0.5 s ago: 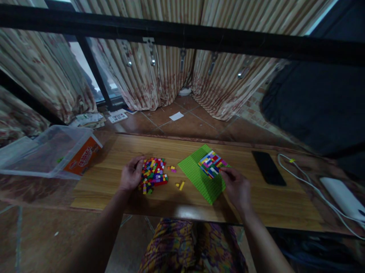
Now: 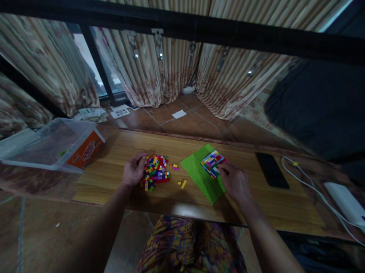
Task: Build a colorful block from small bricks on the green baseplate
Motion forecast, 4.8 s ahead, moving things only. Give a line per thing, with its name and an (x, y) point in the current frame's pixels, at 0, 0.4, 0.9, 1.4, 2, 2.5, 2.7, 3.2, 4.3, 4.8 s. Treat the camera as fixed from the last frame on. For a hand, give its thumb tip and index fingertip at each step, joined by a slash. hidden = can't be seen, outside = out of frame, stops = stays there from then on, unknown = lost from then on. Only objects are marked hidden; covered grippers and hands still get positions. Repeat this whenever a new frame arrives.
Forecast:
right hand: (221, 169)/(216, 169) (220, 168)/(216, 169) (226, 167)/(225, 165) (221, 166)/(225, 164) (221, 166)/(224, 164) (197, 180)/(193, 177) (181, 173)/(178, 171) (176, 170)/(176, 172) (227, 173)/(225, 171) (221, 169)/(221, 170)

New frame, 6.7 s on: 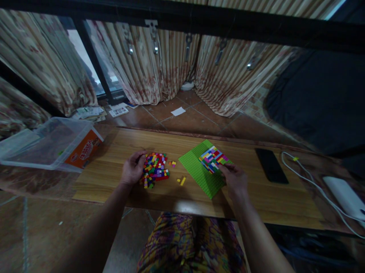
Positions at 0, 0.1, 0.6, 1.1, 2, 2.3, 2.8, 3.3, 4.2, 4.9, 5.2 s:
small square yellow brick: (179, 180) (179, 180) (179, 180) (179, 180) (214, 173) (220, 169) (220, 167) (220, 167) (218, 166) hidden hidden
right hand: (218, 164)/(223, 166) (218, 164)/(222, 166) (228, 172)/(228, 174) (186, 183)/(184, 178) (216, 175)/(215, 173) (223, 169)/(222, 168) (220, 167)/(219, 167) (221, 166)/(222, 167) (219, 165)/(221, 168) (212, 170)/(217, 149) (216, 171)/(218, 150)

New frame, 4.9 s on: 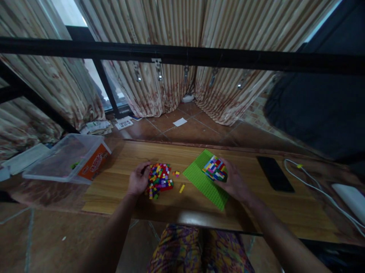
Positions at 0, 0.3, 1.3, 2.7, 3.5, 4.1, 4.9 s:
green baseplate with colorful brick block: (210, 177) (214, 179) (219, 180) stops
short yellow brick: (177, 172) (177, 172) (177, 172) (237, 184) (225, 175) stops
right hand: (216, 179)/(220, 158) (220, 181)/(220, 160) (189, 178)/(181, 170) (238, 187)/(235, 181) (227, 178)/(223, 180) (227, 178)/(222, 177) (229, 173)/(238, 165)

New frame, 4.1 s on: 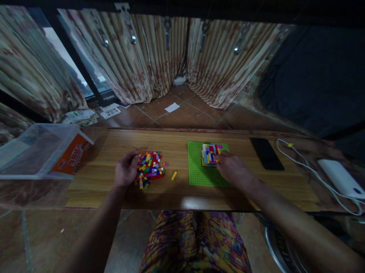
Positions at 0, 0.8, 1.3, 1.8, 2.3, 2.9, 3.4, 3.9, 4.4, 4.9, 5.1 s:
small purple brick: hidden hidden hidden hidden hidden hidden hidden (156, 174) (194, 180) (224, 163) (219, 160)
long red brick: (157, 177) (157, 177) (157, 177) (157, 177) (157, 177) (155, 178) (166, 177) (167, 174) stops
left hand: (138, 156)/(139, 154) (138, 157)/(140, 153) (138, 157)/(139, 154) (136, 156)/(140, 153) (135, 156)/(140, 153) (130, 155)/(139, 153) (130, 155)/(139, 154) (131, 155)/(138, 153) (132, 154)/(137, 153) stops
right hand: (219, 162)/(214, 162) (221, 157)/(230, 148) (221, 158)/(228, 151) (197, 183)/(193, 178) (171, 178)/(167, 177) (154, 180)/(152, 177) (168, 176)/(163, 176) (156, 177)/(155, 177) (195, 182)/(192, 180) (226, 163)/(221, 162) (222, 162)/(217, 160)

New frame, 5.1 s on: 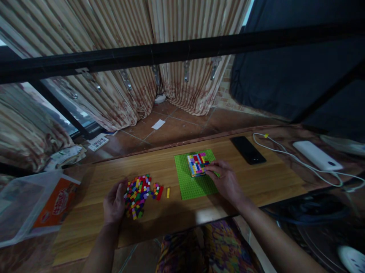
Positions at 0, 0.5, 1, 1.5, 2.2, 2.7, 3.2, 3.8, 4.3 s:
green baseplate with colorful brick block: (198, 174) (198, 174) (198, 174) (199, 174) (201, 175) (199, 185) stops
long yellow brick: (168, 193) (168, 193) (168, 193) (168, 193) (168, 193) (168, 193) (171, 196) (189, 164) (187, 166)
right hand: (207, 170)/(203, 170) (207, 170)/(204, 170) (209, 170)/(210, 162) (206, 166)/(207, 159) (196, 153)/(193, 149) (185, 170)/(184, 166) (171, 196)/(166, 199) (190, 165)/(187, 167) (190, 165)/(187, 168)

